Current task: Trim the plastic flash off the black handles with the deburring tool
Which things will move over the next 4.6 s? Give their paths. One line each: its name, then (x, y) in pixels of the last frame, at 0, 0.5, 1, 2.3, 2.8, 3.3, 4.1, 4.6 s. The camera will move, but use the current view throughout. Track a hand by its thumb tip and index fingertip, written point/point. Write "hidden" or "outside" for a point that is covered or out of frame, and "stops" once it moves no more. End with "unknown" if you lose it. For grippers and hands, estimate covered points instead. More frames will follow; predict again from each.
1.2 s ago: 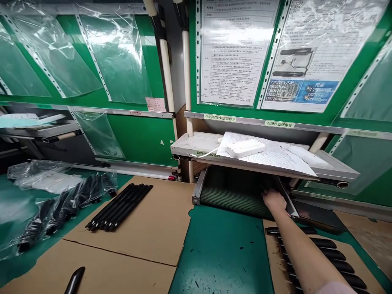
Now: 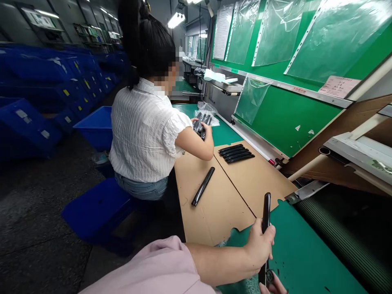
black plastic handle: (265, 237) (234, 199) (214, 191) (218, 202) stops
black plastic handle: hidden hidden hidden outside outside outside outside (323, 278)
pink deburring tool: hidden hidden (341, 267) hidden hidden outside outside outside
left hand: (273, 225)/(273, 229) (238, 204)/(237, 195) (215, 194)/(215, 184) outside unknown

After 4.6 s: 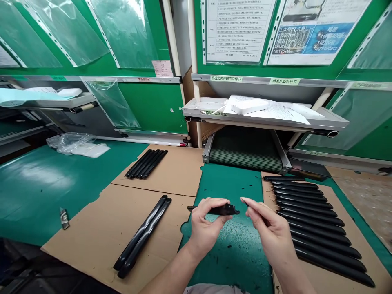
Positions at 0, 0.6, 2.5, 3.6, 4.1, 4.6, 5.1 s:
black plastic handle: (216, 210) (204, 206) (195, 193) (206, 195) (208, 196) (185, 187) (149, 196)
pink deburring tool: (257, 212) (244, 213) (231, 216) (238, 230) (235, 231) (236, 220) (225, 224)
left hand: (231, 216)/(228, 204) (216, 208)/(218, 204) (194, 174)/(199, 176) (215, 180)/(210, 176) (204, 175)/(213, 179) (185, 181)/(189, 179) (183, 195)/(169, 196)
right hand: (248, 209)/(241, 198) (238, 215)/(230, 204) (224, 224)/(221, 216) (206, 247)/(226, 244) (225, 232)/(219, 222) (221, 214)/(220, 207) (213, 219)/(211, 214)

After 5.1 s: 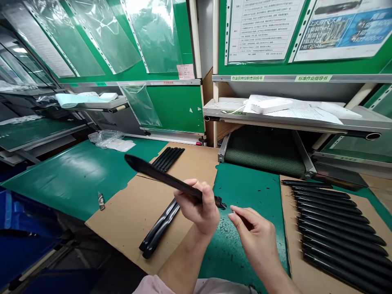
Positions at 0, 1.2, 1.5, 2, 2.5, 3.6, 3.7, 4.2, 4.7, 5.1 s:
black plastic handle: (178, 184) (231, 196) (231, 196) (241, 210) (251, 203) (239, 208) (240, 210) (236, 223) (242, 210) (237, 186)
pink deburring tool: (244, 220) (261, 202) (255, 223) (276, 175) (287, 188) (274, 213) (276, 209) (282, 212) (271, 211) (268, 217)
left hand: (207, 185)/(194, 186) (228, 174)/(236, 181) (228, 175)/(235, 182) (242, 187)/(250, 199) (249, 219)/(243, 216) (237, 206)/(231, 210) (238, 213)/(233, 216) (246, 220)/(244, 220) (248, 216)/(243, 218) (230, 174)/(227, 167)
right hand: (232, 213)/(229, 209) (252, 201)/(244, 198) (247, 224)/(244, 213) (264, 170)/(263, 163) (269, 192)/(261, 184) (256, 217)/(268, 219) (256, 210)/(266, 216) (248, 201)/(263, 207) (257, 202)/(271, 217) (247, 216)/(250, 219)

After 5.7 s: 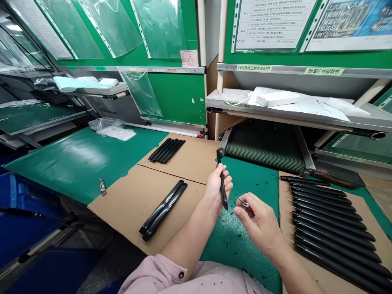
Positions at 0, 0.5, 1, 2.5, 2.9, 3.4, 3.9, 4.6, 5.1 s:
black plastic handle: (222, 181) (213, 171) (196, 159) (221, 180) (230, 191) (239, 198) (245, 198) (250, 204) (201, 163)
pink deburring tool: (246, 206) (252, 203) (264, 211) (254, 218) (259, 197) (285, 166) (290, 179) (292, 192) (247, 198)
left hand: (222, 163)/(225, 167) (215, 161)/(219, 155) (212, 176)/(218, 161) (217, 159)/(227, 166) (227, 164)/(234, 176) (238, 177)/(246, 192) (247, 184)/(252, 200) (249, 192)/(260, 200) (197, 153)/(207, 160)
right hand: (235, 206)/(240, 212) (240, 199)/(242, 207) (237, 207)/(235, 204) (243, 218)/(240, 209) (245, 194)/(243, 187) (272, 159)/(274, 153) (274, 174)/(277, 167) (294, 160)/(279, 166) (245, 201)/(233, 196)

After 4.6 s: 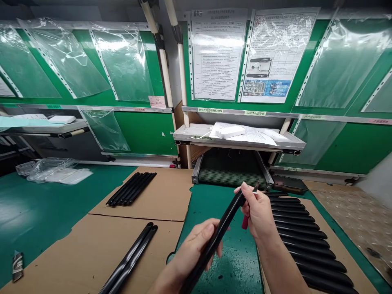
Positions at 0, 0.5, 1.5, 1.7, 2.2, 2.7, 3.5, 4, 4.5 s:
black plastic handle: (216, 236) (166, 202) (184, 216) (189, 216) (203, 215) (200, 212) (211, 242) (186, 216) (179, 205)
pink deburring tool: (247, 213) (214, 230) (224, 251) (224, 250) (228, 252) (215, 258) (256, 201) (224, 254) (229, 245)
left hand: (215, 222)/(227, 228) (161, 193)/(172, 197) (184, 195)/(195, 199) (186, 195)/(203, 202) (204, 204)/(216, 216) (196, 198)/(213, 209) (213, 224)/(224, 232) (186, 200)/(190, 196) (190, 218)/(189, 207)
right hand: (242, 185)/(237, 191) (212, 234)/(203, 230) (203, 253)/(219, 264) (204, 252)/(219, 265) (207, 260)/(222, 270) (211, 252)/(210, 283) (235, 192)/(235, 186) (213, 246)/(206, 248) (203, 249)/(207, 233)

